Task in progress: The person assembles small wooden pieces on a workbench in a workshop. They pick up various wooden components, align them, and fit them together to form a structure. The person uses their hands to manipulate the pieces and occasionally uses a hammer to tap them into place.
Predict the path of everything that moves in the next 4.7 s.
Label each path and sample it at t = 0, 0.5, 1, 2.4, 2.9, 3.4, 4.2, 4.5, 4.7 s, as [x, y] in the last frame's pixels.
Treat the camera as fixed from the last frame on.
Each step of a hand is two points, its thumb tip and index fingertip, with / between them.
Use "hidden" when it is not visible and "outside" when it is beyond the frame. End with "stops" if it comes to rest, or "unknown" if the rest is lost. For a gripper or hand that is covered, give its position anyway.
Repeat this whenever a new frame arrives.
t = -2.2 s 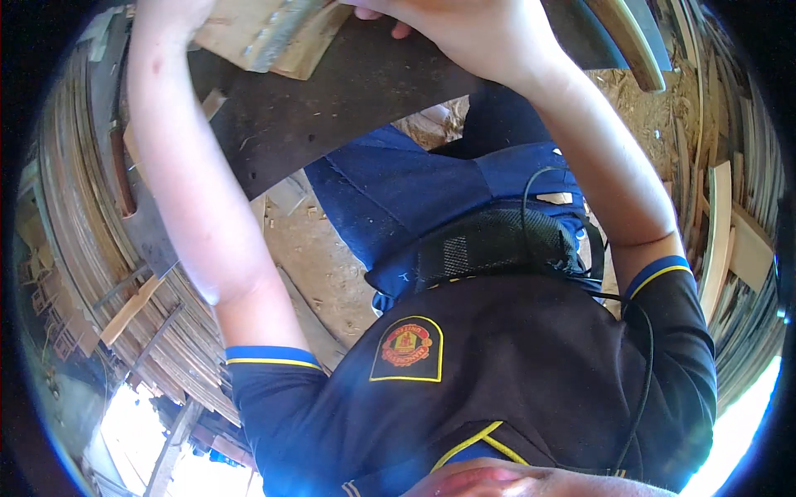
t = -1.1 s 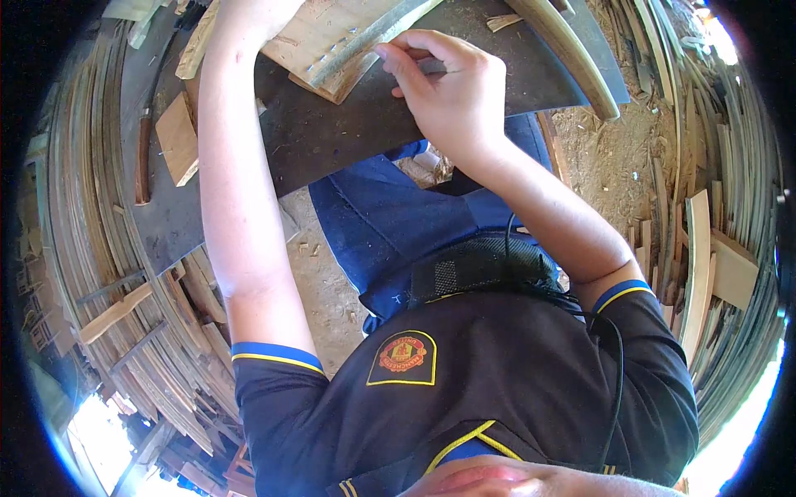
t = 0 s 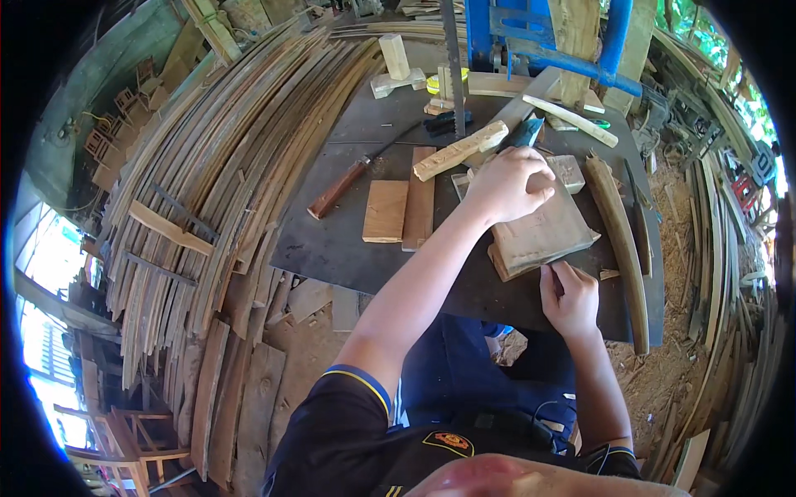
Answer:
large square pale wooden board: [537, 221] [539, 220] [537, 219] [537, 201] [534, 208] [519, 212] stops
left hand: [549, 192]/[547, 179] [549, 190]/[548, 178] [525, 152]/[528, 149] [505, 127]/[486, 151] [504, 135]/[483, 146] [481, 129]/[464, 142] [476, 131]/[466, 142] stops
right hand: [547, 266]/[552, 274] [519, 287]/[534, 302] [570, 252]/[563, 259] [543, 261]/[578, 215] [533, 266]/[587, 193] [519, 271]/[582, 196] [517, 268]/[567, 201] [528, 262]/[568, 197] [528, 265]/[564, 200]

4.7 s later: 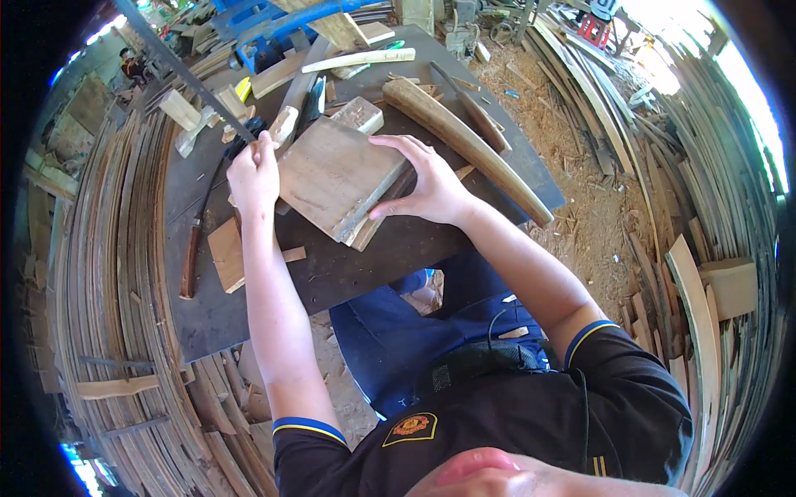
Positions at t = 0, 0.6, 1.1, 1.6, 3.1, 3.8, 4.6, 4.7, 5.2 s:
large square pale wooden board: [340, 178] [346, 177] [348, 173] [357, 165] [340, 179] [339, 180] [340, 179] [342, 178] [348, 173]
left hand: [265, 131]/[271, 143] [276, 135]/[278, 150] [284, 129]/[281, 148] [285, 128]/[283, 141] [234, 149]/[235, 146] [243, 173]/[240, 178] [257, 158]/[234, 166] [264, 155]/[245, 160] [219, 247]/[207, 247]

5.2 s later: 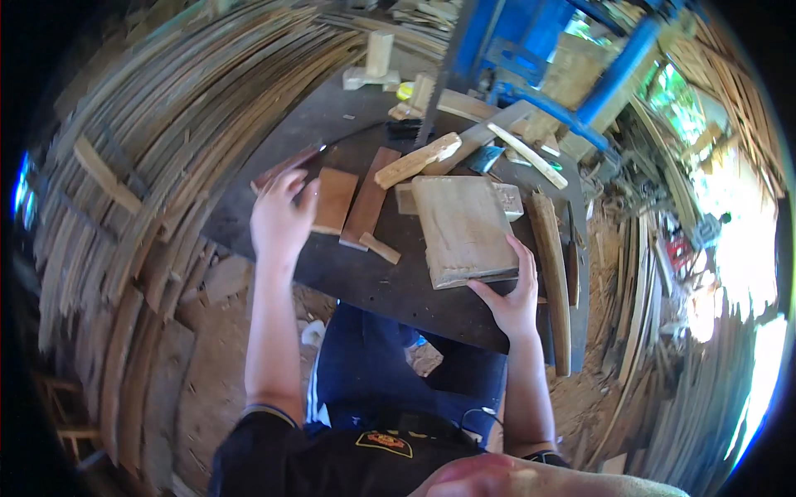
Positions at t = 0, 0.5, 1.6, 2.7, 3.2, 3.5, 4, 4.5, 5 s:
large square pale wooden board: [464, 229] [452, 222] [448, 217] [477, 243] stops
small flat orange-brown wooden block: [332, 201] [332, 201] [332, 201] [511, 217] [511, 225] [475, 231] [472, 221] [465, 220] [472, 223]
left hand: [319, 184]/[306, 173] [296, 206]/[292, 201] [288, 191]/[280, 193] [500, 196]/[484, 195] [512, 217]/[500, 212] [480, 182]/[457, 200] [446, 153]/[439, 177] [456, 164]/[440, 187] [463, 173]/[447, 194]
right hand: [467, 283]/[505, 235] [450, 277]/[490, 229] [436, 266]/[476, 223] [468, 254]/[491, 229] [516, 225]/[529, 204] [504, 209]/[512, 196] [511, 216]/[516, 194] [504, 214]/[503, 193] [513, 216]/[511, 194]

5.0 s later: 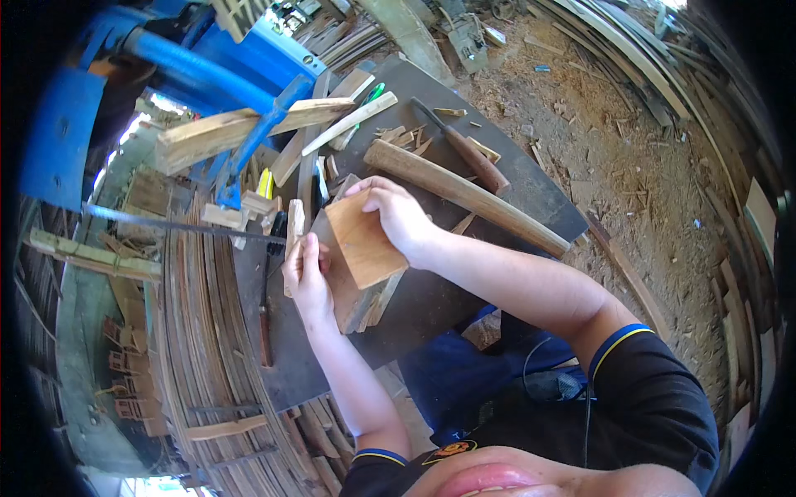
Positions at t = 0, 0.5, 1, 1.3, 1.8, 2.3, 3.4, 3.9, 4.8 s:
small flat orange-brown wooden block: [366, 237] [369, 212] [365, 206] [365, 208] [454, 189] [441, 198] [436, 196] [427, 207] [433, 215]
left hand: [308, 233]/[322, 254] [320, 232]/[333, 248] [319, 228]/[326, 230] [319, 229]/[326, 231] [321, 215]/[334, 216] [324, 213]/[338, 213] [295, 221]/[338, 217] [306, 220]/[341, 219] [322, 219]/[346, 221]
right hand: [366, 206]/[347, 195] [371, 190]/[382, 177] [378, 179]/[386, 173] [375, 184]/[386, 173] [450, 184]/[477, 164] [440, 209]/[458, 168] [439, 211]/[451, 180] [435, 220]/[434, 186] [437, 223]/[445, 195]

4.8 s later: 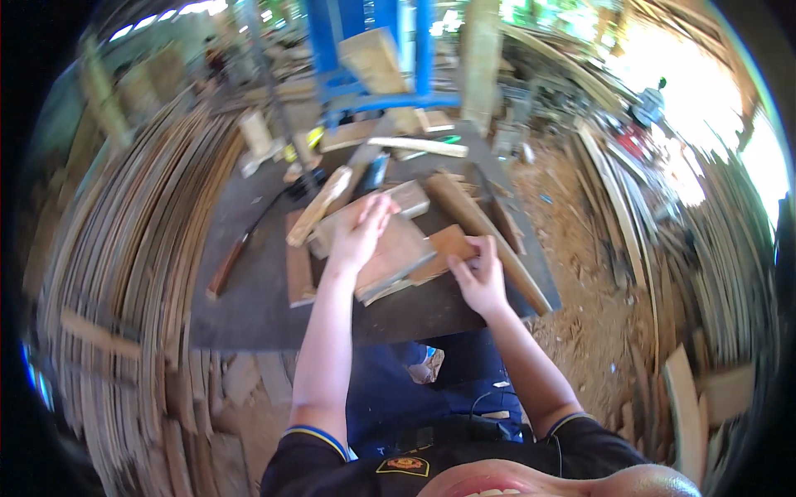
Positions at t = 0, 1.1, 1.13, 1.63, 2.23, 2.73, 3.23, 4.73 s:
small flat orange-brown wooden block: [444, 252] [451, 252] [451, 252] [446, 256] [429, 253] [427, 253] [424, 253] [439, 262]
left hand: [383, 197]/[396, 212] [401, 208]/[404, 219] [400, 207]/[404, 218] [392, 206]/[397, 218] [369, 200]/[376, 213] [369, 203]/[374, 215] [363, 203]/[369, 214] [390, 205]/[396, 216]
right hand: [450, 257]/[467, 241] [471, 256]/[479, 235] [470, 257]/[478, 236] [467, 265]/[476, 238] [448, 264]/[457, 242] [444, 262]/[455, 248] [439, 265]/[450, 250] [447, 270]/[453, 255]

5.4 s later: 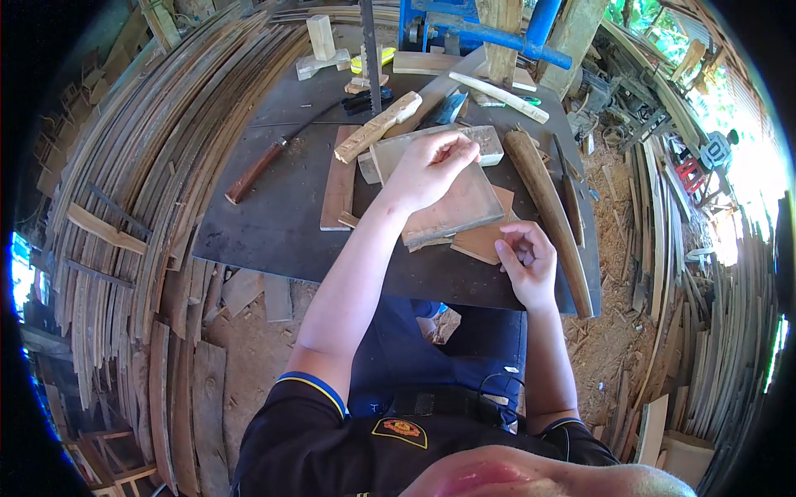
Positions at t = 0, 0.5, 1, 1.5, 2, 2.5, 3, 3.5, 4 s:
small flat orange-brown wooden block: [489, 229] [479, 225] [482, 228] [481, 230] [485, 218] stops
left hand: [474, 151]/[473, 162] [465, 147]/[465, 161] [463, 143]/[463, 160] [463, 143]/[463, 160] [470, 143]/[469, 158] [458, 132]/[465, 139] [400, 255]/[344, 188] [420, 248]/[366, 166] [420, 242]/[363, 170]
right hand: [496, 245]/[503, 228] [486, 243]/[496, 213] [485, 242]/[498, 215] [486, 242]/[502, 217] [493, 236]/[513, 191] [481, 248]/[505, 196] [487, 229]/[496, 212] [492, 232]/[498, 224] [487, 243]/[497, 237]

